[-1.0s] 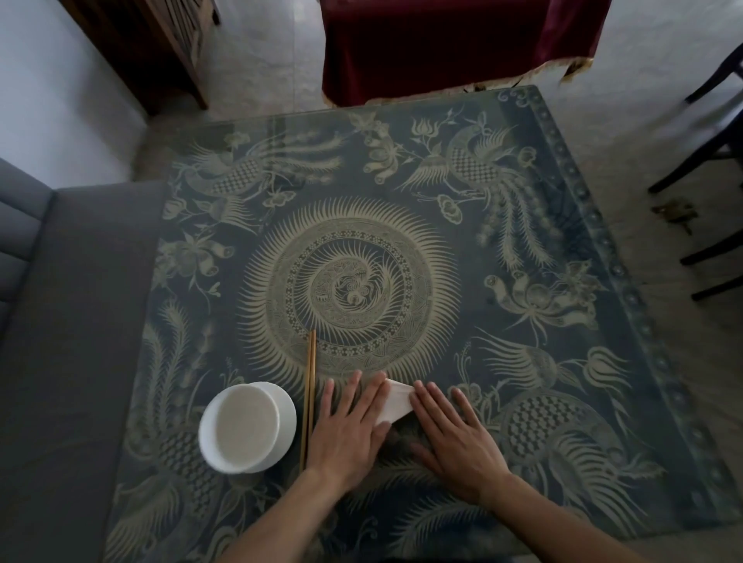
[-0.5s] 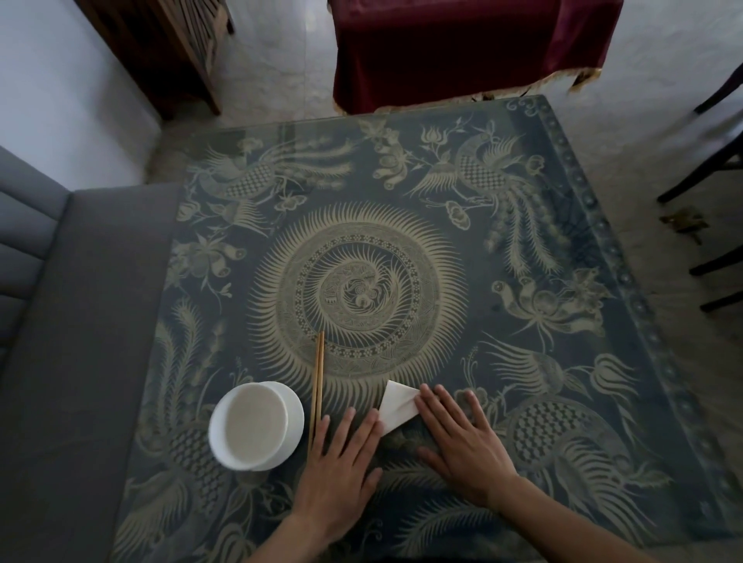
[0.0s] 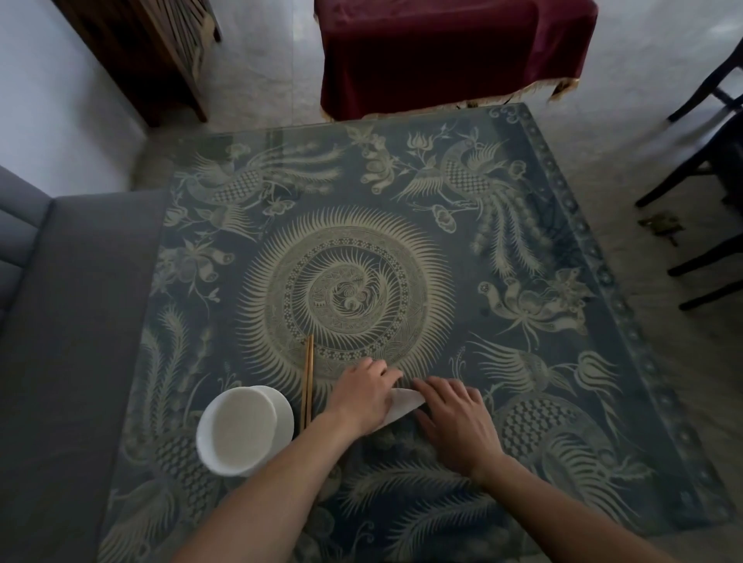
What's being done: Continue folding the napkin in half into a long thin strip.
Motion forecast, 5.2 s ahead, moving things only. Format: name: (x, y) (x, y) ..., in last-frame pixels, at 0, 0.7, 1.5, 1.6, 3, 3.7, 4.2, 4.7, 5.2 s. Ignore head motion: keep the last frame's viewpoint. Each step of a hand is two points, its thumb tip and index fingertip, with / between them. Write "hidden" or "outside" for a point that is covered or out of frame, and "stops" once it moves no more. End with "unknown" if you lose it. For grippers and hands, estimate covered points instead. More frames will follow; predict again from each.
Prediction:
left hand: (388, 391)/(397, 369) (387, 391)/(385, 383) (373, 403)/(379, 399) (370, 405)/(377, 401) (381, 444)/(380, 409) (376, 449)/(375, 410) stops
right hand: (416, 415)/(417, 385) (415, 397)/(407, 388) (417, 416)/(412, 410) (415, 419)/(411, 412) (403, 458)/(391, 418) (418, 434)/(432, 396) (416, 436)/(421, 402) (407, 436)/(414, 395) (418, 480)/(407, 430)

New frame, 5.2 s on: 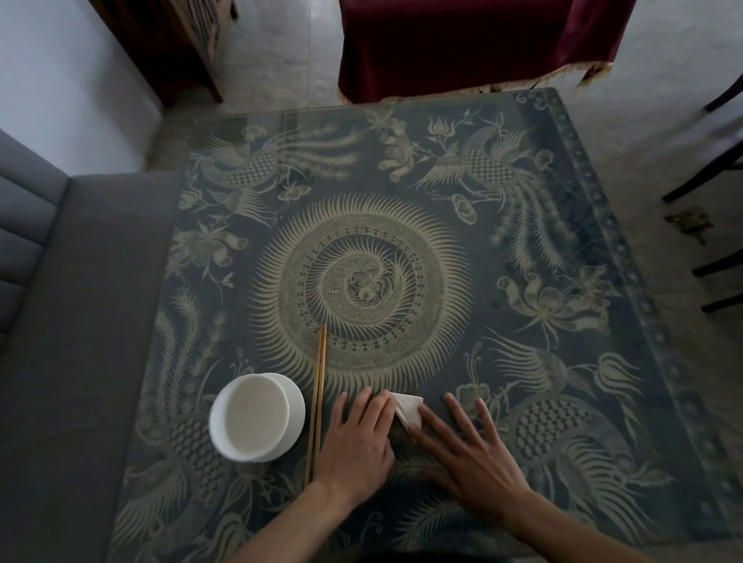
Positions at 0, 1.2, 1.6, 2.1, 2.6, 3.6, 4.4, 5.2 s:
white paper napkin: (409, 409) (409, 412) (410, 406) (410, 411) (390, 388) (342, 404) stops
left hand: (384, 443)/(386, 403) (384, 442)/(388, 388) (398, 395)/(398, 378) (407, 400)/(397, 396) (390, 392)/(385, 376) (338, 416)/(335, 427) (337, 450)/(344, 422) (340, 454)/(344, 419)
right hand: (429, 474)/(419, 424) (436, 477)/(414, 432) (417, 466)/(408, 437) (426, 449)/(418, 427) (397, 394)/(401, 396) (343, 399)/(354, 407) (364, 427)/(348, 388) (381, 442)/(375, 409)

